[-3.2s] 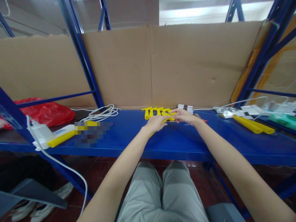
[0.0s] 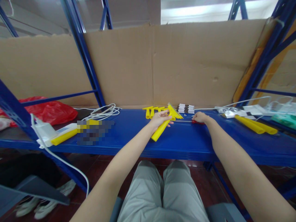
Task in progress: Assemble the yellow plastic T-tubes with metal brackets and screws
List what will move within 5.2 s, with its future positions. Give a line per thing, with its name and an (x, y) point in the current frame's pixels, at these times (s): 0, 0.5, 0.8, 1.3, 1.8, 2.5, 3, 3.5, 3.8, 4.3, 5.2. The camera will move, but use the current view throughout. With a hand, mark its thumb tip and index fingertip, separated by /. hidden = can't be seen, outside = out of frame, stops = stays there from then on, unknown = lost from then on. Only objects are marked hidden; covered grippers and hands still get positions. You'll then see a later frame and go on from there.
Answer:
left hand: (172, 117)/(171, 109) (171, 116)/(169, 109) (170, 116)/(168, 109) (170, 117)/(168, 109) (171, 119)/(169, 112) (172, 122)/(172, 116) (172, 122)/(173, 117) (173, 122)/(173, 117) (172, 122)/(173, 118) (171, 122)/(172, 117) (170, 120)/(170, 114)
right hand: (192, 119)/(193, 120) (193, 119)/(193, 121) (192, 120)/(193, 121) (185, 112)/(187, 114) (173, 112)/(175, 113) (171, 115)/(174, 116) (170, 115)/(174, 115) (170, 115)/(174, 114) (170, 116)/(174, 115) (170, 114)/(176, 116) (192, 123)/(195, 123)

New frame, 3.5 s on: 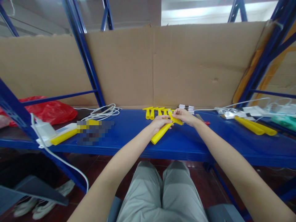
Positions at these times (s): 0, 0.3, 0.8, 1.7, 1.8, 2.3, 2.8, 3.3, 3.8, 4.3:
yellow plastic T-tube: (164, 129) (164, 129) (164, 129) (163, 128) (163, 128) (162, 128) (160, 126) stops
red-handled screwdriver: (206, 123) (206, 123) (206, 123) (193, 123) (193, 123) (193, 122) (192, 119) (190, 112) stops
left hand: (172, 122)/(173, 117) (172, 123)/(173, 118) (171, 122)/(172, 117) (170, 121)/(170, 115) (170, 121)/(170, 115) (169, 119)/(168, 113) (164, 117)/(163, 111) stops
right hand: (170, 116)/(174, 115) (170, 116)/(174, 116) (170, 115)/(176, 116) (191, 123)/(195, 124) (192, 124)/(196, 125) (193, 125)/(192, 125) (192, 122)/(192, 120) (187, 116)/(191, 115) (190, 116)/(192, 115) (190, 116)/(192, 115)

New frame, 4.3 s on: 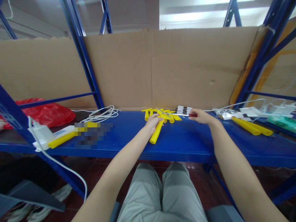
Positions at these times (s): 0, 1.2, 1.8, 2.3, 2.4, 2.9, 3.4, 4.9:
yellow plastic T-tube: (158, 128) (158, 128) (158, 128) (157, 128) (157, 128) (156, 128) (154, 127) (150, 127)
red-handled screwdriver: (189, 115) (189, 116) (189, 116) (188, 118) (188, 118) (189, 120) (187, 119) (181, 117)
left hand: (163, 119)/(160, 113) (163, 119)/(160, 114) (163, 119)/(161, 113) (162, 119)/(160, 113) (162, 119)/(160, 114) (161, 119)/(160, 112) (159, 118)/(158, 112) (153, 117)/(152, 111)
right hand: (188, 117)/(190, 116) (188, 118)/(190, 117) (187, 119)/(190, 119) (186, 121)/(189, 120) (186, 121)/(189, 121) (187, 120)/(192, 124) (184, 123)/(190, 119) (181, 119)/(183, 117)

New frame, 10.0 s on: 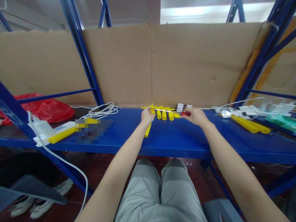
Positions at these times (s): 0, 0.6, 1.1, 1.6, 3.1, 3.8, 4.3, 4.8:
right hand: (182, 115)/(184, 115) (183, 115)/(184, 115) (181, 117)/(183, 115) (180, 117)/(182, 118) (180, 118)/(182, 116) (180, 118)/(182, 117) (181, 121)/(185, 119) (182, 121)/(185, 121)

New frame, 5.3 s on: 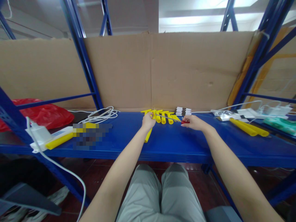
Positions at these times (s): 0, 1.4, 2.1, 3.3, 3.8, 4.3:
yellow plastic T-tube: (150, 129) (150, 130) (150, 130) (153, 131) (154, 136) (157, 134)
red-handled screwdriver: (181, 121) (181, 122) (183, 124) hidden (198, 125) (198, 125)
left hand: (153, 120)/(154, 115) (153, 120)/(153, 113) (153, 119)/(152, 112) (157, 122)/(159, 116) (158, 129)/(161, 127) (160, 129)/(164, 125)

